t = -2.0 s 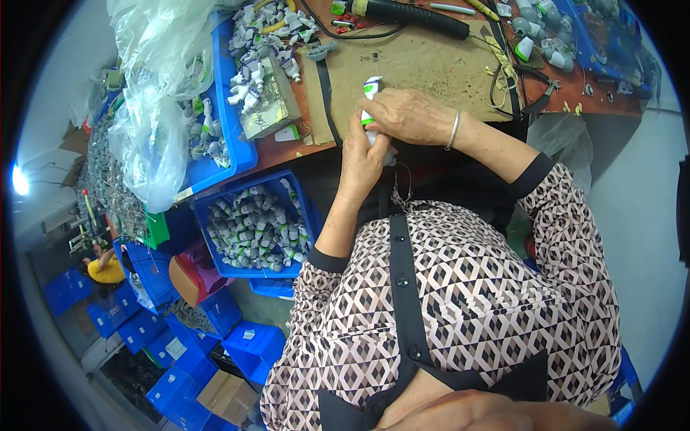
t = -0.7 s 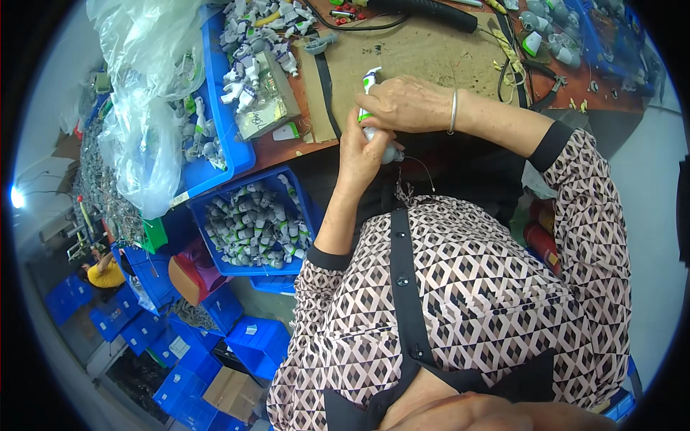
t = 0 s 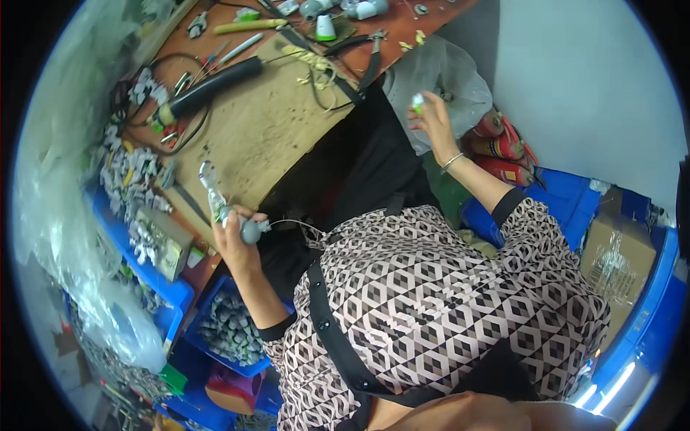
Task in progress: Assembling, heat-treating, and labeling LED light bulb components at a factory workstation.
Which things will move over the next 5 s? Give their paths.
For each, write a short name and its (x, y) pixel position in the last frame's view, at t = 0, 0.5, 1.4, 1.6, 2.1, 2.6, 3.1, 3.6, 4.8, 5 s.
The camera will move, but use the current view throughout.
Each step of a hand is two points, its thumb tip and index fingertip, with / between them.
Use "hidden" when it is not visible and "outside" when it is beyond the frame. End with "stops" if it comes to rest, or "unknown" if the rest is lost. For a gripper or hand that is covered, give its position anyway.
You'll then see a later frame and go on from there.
toy figure leg assembly with wire: (227, 212) (230, 205) (233, 191) (247, 203) (255, 203) (255, 204) (256, 199) (232, 198) (221, 190) (221, 191)
left hand: (230, 215)/(228, 201) (234, 203)/(236, 189) (242, 204)/(230, 177) (249, 214)/(247, 184) (265, 207)/(260, 185) (265, 208)/(261, 186) (268, 203)/(259, 185) (236, 202)/(234, 181) (225, 196)/(224, 174) (221, 198)/(222, 173)
right hand: (418, 105)/(416, 94) (416, 57)/(407, 63) (265, 217)/(273, 211) (246, 171)/(249, 161) (234, 186)/(232, 176) (229, 188)/(230, 179) (233, 179)/(224, 167) (214, 178)/(213, 166) (112, 201)/(128, 187) (120, 260)/(121, 254)

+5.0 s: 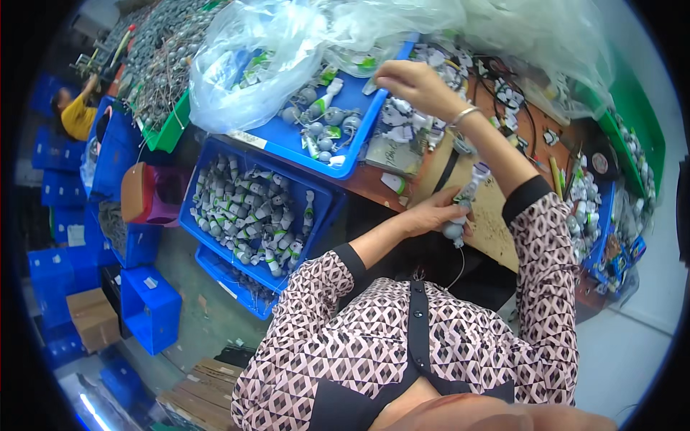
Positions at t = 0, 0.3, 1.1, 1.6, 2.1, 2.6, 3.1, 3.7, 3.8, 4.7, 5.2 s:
toy figure leg assembly with wire: (465, 203) (465, 209) (466, 209) (464, 207) (464, 206) (462, 205) (448, 202) (464, 194) (464, 193) (480, 182) (485, 181)
crumpled clear plastic bag: (361, 27) (359, 21) (391, 11) outside (386, 26) (400, 19) stops
large clear plastic bag of parts: (528, 43) (528, 43) (528, 43) (528, 43) (528, 43) (546, 24) (528, 12) (497, 6) (493, 5) hidden hidden
left hand: (468, 209)/(474, 198) (473, 210)/(480, 204) (468, 213)/(477, 202) (465, 212)/(474, 202) (464, 212)/(472, 207) (458, 210)/(467, 200) (452, 207)/(458, 198) (466, 198)/(469, 189) (468, 200)/(471, 190) (485, 188)/(491, 185) (488, 190)/(493, 187)
right hand: (384, 84)/(384, 83) (372, 51)/(362, 49) (383, 6)/(384, 5) outside (406, 31)/(404, 23) (511, 13)/(507, 10) (572, 86)/(570, 84) (543, 34)/(544, 34) outside (203, 46)/(200, 42) (253, 8)/(248, 3)

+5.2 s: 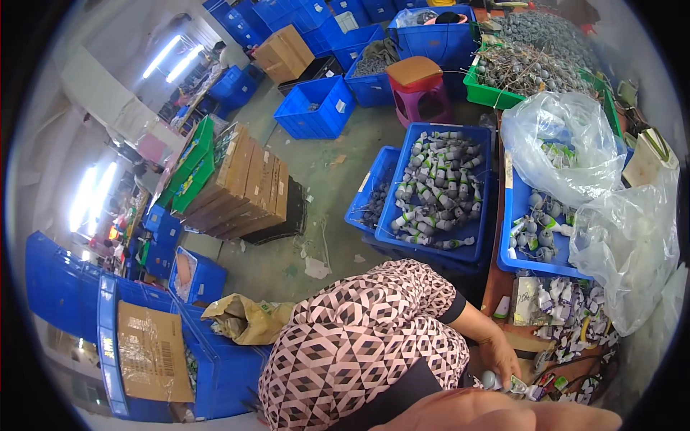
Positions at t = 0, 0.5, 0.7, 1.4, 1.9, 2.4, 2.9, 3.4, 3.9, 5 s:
toy figure leg assembly with wire: (512, 385) (503, 372) (509, 370) (494, 363) (480, 367) (470, 374) (465, 379) (461, 380) (458, 384) (438, 399)
white and green plastic shell: hidden hidden (550, 429) (476, 410) (477, 406) (470, 386) (464, 388) (461, 388) (456, 390) (433, 401)
left hand: (504, 389)/(507, 394) (501, 374)/(508, 378) (506, 373)/(510, 378) (491, 364)/(498, 369) (475, 371)/(486, 372) (459, 380)/(477, 378) (451, 383)/(472, 380) (445, 386)/(470, 382) (439, 389)/(467, 384) (423, 391)/(440, 392)

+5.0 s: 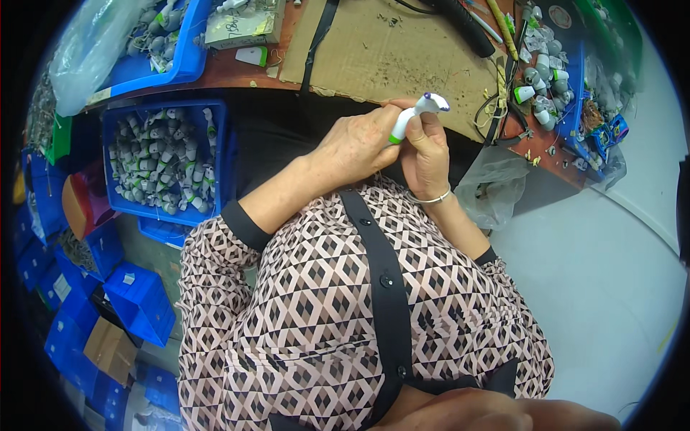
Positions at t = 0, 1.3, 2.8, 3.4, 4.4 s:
toy figure leg assembly with wire: (405, 123) (371, 144) (347, 133) (364, 73) (364, 77)
white and green plastic shell: (409, 129) (369, 146) hidden (366, 69) (365, 73)
left hand: (394, 145)/(394, 121) (373, 150)/(359, 145) (353, 104)/(371, 129) (369, 99)/(360, 55) (368, 97)/(356, 77)
right hand: (414, 118)/(394, 100) (391, 143)/(388, 136) (349, 67)/(362, 91) (368, 85)/(375, 49) (365, 85)/(378, 69)

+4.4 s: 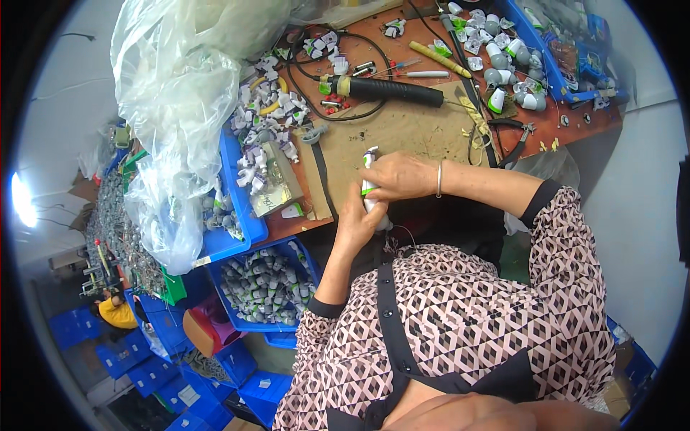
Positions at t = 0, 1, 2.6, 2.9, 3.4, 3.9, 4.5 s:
toy figure leg assembly with wire: (370, 189) (367, 191) (328, 177) (343, 183) (353, 177) (344, 184) (346, 185)
crumpled clear plastic bag: (183, 102) (183, 102) (183, 102) (183, 102) (190, 88) (172, 98) (169, 93)
left hand: (382, 201)/(368, 189) (376, 198)/(374, 183) (333, 191)/(327, 165) (351, 193)/(347, 168) (359, 190)/(357, 161) (351, 197)/(351, 173) (355, 198)/(356, 176)
right hand: (371, 197)/(374, 178) (378, 181)/(364, 167) (359, 202)/(365, 203) (347, 155)/(348, 143) (197, 58)/(194, 53) (170, 84)/(167, 63) (220, 85)/(226, 58)

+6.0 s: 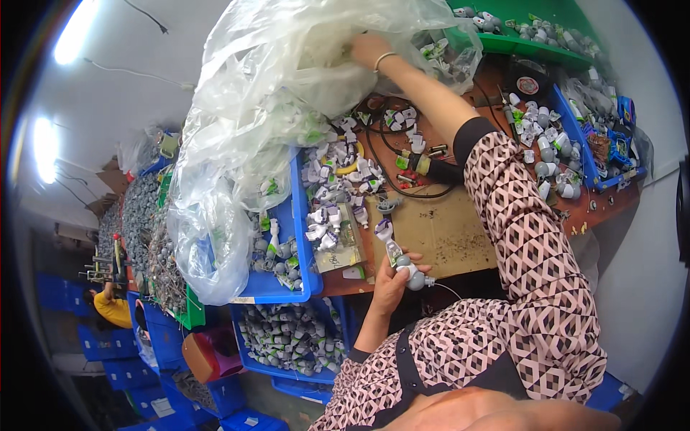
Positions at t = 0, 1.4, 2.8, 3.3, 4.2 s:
large clear plastic bag of parts: (340, 54) (341, 54) (325, 48) (370, 24) (388, 17)
right hand: (351, 50)/(351, 50) (366, 64)/(360, 61) (332, 3)/outside (327, 6)/(332, 7) outside

